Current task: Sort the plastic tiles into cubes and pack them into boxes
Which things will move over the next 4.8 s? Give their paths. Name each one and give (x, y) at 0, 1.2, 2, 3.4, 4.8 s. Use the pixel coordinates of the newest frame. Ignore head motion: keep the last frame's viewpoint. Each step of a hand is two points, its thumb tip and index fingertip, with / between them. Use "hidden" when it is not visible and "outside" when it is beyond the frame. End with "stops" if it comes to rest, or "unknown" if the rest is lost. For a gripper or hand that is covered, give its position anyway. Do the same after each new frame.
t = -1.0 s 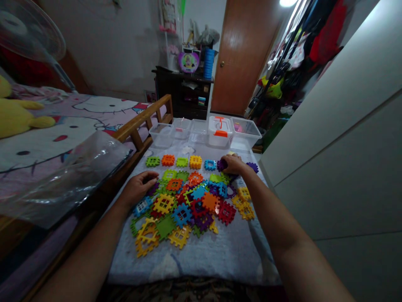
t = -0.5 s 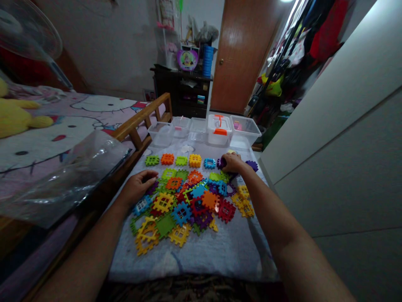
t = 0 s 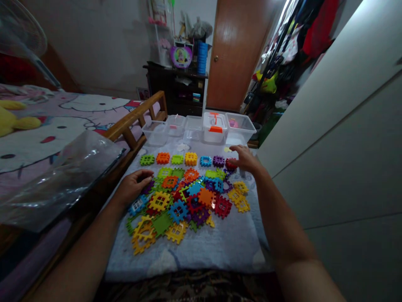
yellow window tile: (241, 188) (244, 183) (242, 183) (243, 183) (221, 187)
yellow frame tile: (241, 204) (241, 204) (239, 194) (243, 204) (243, 204)
left hand: (155, 178)/(153, 174) (154, 179)/(153, 174) (154, 178)/(153, 174) (154, 179)/(154, 174) (215, 193)/(219, 183)
right hand: (230, 160)/(228, 150) (240, 186)/(241, 176) (235, 197)/(233, 191) (244, 189)/(241, 177) (221, 194)/(220, 180)

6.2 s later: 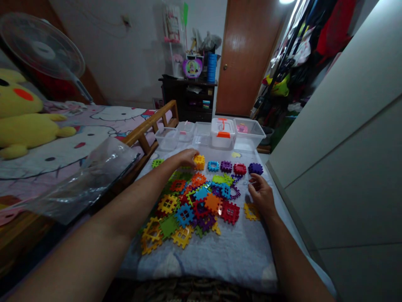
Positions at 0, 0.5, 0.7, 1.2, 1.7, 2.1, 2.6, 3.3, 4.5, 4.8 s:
lime green cutout tile: (173, 177) (173, 177) (173, 177) (174, 176) (173, 174) (181, 179) (186, 180) hidden (186, 179) (191, 182)
lime green plastic tile: (218, 180) (218, 180) (218, 180) (218, 180) (218, 180) (218, 180) (218, 180) (219, 178) (186, 174) (191, 180)
right hand: (249, 184)/(249, 176) (249, 185)/(249, 177) (248, 185)/(248, 177) (248, 185)/(248, 179) (247, 185)/(247, 179) (247, 186)/(246, 180) (246, 186)/(246, 181) (245, 186)/(243, 182) stops

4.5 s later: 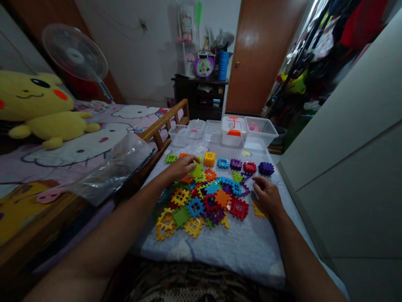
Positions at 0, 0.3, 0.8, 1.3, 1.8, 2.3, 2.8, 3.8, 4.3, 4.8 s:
lime green cutout tile: (197, 174) (202, 177) (200, 177) (201, 177) (196, 159) stops
lime green plastic tile: (197, 169) (202, 175) (200, 176) (201, 175) (196, 157) stops
left hand: (196, 165)/(199, 164) (200, 173)/(204, 172) (199, 183)/(203, 172) (200, 183)/(203, 171) (192, 164)/(197, 154) (193, 165)/(201, 156) (194, 165)/(200, 159) (180, 184)/(187, 176) (188, 178)/(190, 178) (195, 176)/(199, 174)

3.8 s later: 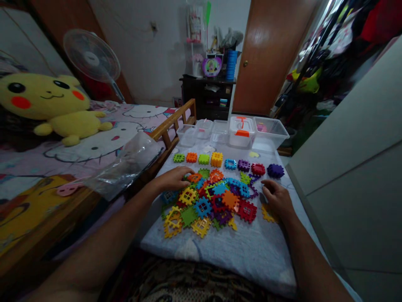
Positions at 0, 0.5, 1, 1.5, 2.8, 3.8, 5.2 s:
orange window tile: (195, 178) (195, 179) (203, 178) hidden (211, 181) (204, 175) (191, 157)
orange cutout tile: (216, 175) (216, 175) (216, 175) (218, 175) (216, 182) (205, 176) (191, 155)
left hand: (188, 183)/(194, 176) (195, 177)/(197, 178) (202, 176)/(206, 174) (216, 176)/(215, 175) (214, 191)/(211, 185) (203, 182)/(206, 173) (189, 163)/(192, 152)

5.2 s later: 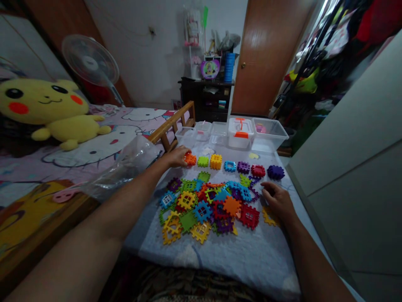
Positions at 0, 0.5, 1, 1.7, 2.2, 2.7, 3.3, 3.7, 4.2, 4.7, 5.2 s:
left hand: (188, 166)/(191, 154) (190, 164)/(195, 155) (189, 167)/(194, 155) (193, 162)/(198, 151) (190, 185)/(197, 180) (199, 179)/(203, 174) (198, 177)/(204, 173) (197, 178)/(201, 177) (182, 188)/(191, 178) (200, 178)/(201, 175) (189, 180)/(195, 174)

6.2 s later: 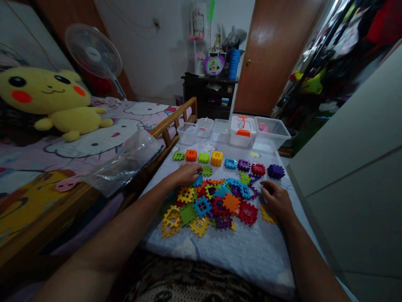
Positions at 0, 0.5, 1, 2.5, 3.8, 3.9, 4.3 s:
green window tile: (206, 171) (206, 171) (206, 171) (206, 171) (209, 170) (209, 169) (192, 154)
green cutout tile: (187, 176) (187, 177) (187, 177) (191, 170) hidden hidden (191, 155)
left hand: (196, 176)/(202, 174) (184, 183)/(192, 176) (185, 185)/(193, 176) (189, 176)/(195, 164) (208, 178)/(208, 170) (209, 178)/(209, 170) (193, 161)/(194, 150)

